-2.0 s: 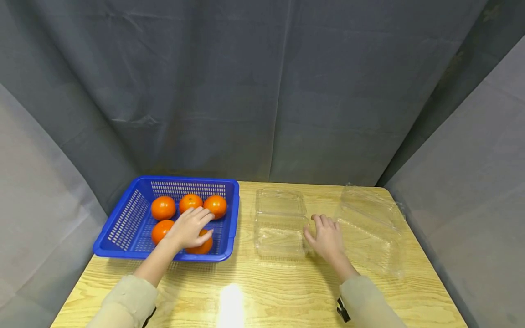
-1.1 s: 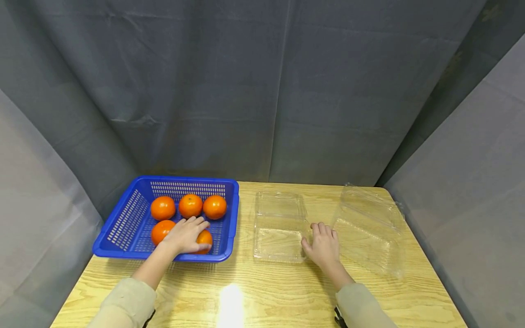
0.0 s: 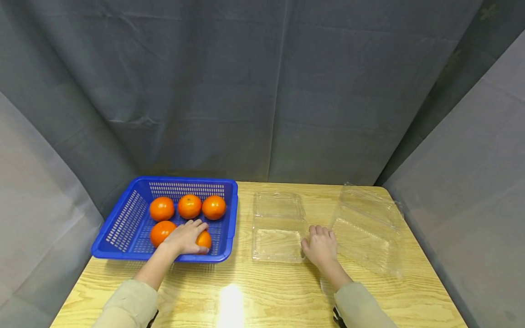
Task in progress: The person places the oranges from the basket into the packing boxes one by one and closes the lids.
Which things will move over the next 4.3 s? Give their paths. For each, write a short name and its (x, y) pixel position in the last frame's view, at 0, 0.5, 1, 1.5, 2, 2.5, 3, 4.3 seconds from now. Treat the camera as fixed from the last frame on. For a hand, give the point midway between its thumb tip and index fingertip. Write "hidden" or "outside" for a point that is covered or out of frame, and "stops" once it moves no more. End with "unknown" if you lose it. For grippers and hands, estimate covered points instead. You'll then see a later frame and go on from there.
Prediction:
orange: (199, 241) (199, 237) (204, 223) (217, 213) (244, 209) (262, 212) (272, 221) (287, 236)
left hand: (218, 235) (217, 231) (222, 218) (233, 208) (259, 205) (278, 211) (288, 221) (301, 235)

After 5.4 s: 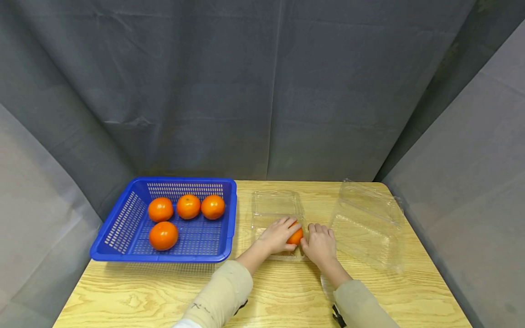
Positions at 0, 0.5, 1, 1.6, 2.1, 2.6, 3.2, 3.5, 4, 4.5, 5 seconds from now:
left hand: (306, 233) (306, 233) (304, 232) (296, 224) (273, 217) (240, 210) (205, 210) (189, 214) (182, 221) (181, 225) (181, 226)

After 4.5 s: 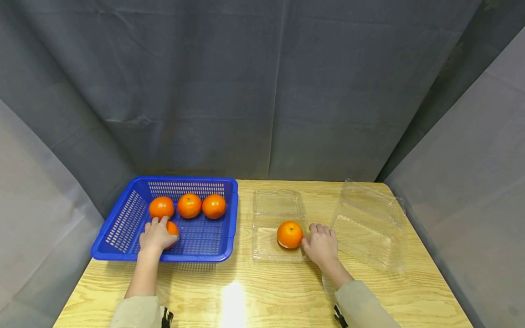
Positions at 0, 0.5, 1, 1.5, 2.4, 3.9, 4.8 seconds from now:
orange: (166, 233) (166, 233) (168, 230) (173, 218) (202, 202) (259, 216) (268, 233)
left hand: (182, 224) (182, 225) (185, 222) (190, 212) (218, 199) (273, 215) (282, 231)

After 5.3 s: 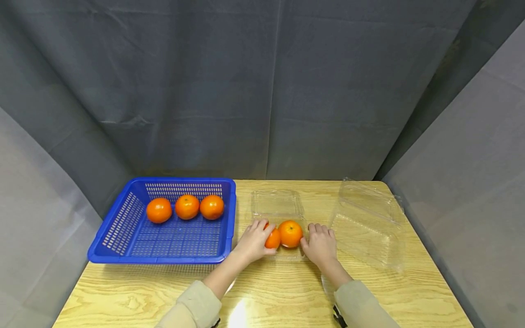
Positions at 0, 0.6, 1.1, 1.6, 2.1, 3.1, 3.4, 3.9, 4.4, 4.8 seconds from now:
left hand: (283, 236) (283, 238) (283, 238) (284, 230) (275, 201) (264, 203) (264, 204) (263, 203) (264, 192) (262, 187)

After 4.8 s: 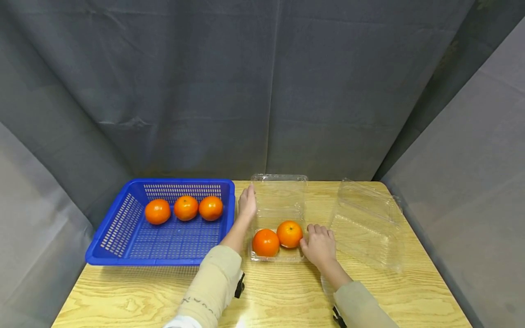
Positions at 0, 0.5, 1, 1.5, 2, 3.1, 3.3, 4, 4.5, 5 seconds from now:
clear plastic clamshell box: (278, 224) (278, 226) (278, 228) (279, 234) (279, 237) stops
left hand: (262, 188) (262, 183) (264, 192) (264, 207) (263, 217) (265, 241) (264, 243) (258, 244) (261, 253) (262, 254)
right hand: (312, 232) (312, 231) (312, 231) (313, 230) (323, 222) (316, 236) (315, 239) (318, 244) (313, 255) (313, 255)

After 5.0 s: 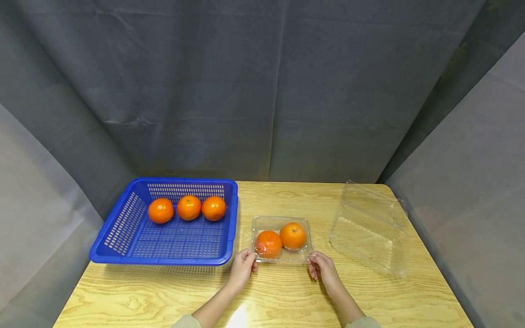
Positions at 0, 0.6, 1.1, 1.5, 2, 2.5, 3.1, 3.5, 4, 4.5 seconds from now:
orange: (294, 236) (294, 236) (294, 236) (294, 236) (294, 236) (293, 234) (292, 227) (292, 219) (291, 209) (289, 202)
orange: (269, 244) (269, 244) (269, 244) (269, 244) (269, 244) (269, 242) (270, 234) (270, 225) (269, 214) (268, 206)
clear plastic clamshell box: (281, 241) (281, 241) (281, 240) (281, 240) (281, 240) (281, 239) (281, 231) (281, 222) (280, 212) (279, 204)
left hand: (264, 255) (264, 256) (263, 255) (261, 246) (269, 247) (270, 246) (272, 236) (273, 226) (272, 214) (272, 206)
right hand: (316, 257) (317, 258) (317, 256) (318, 249) (316, 247) (312, 246) (311, 237) (309, 229) (308, 218) (306, 209)

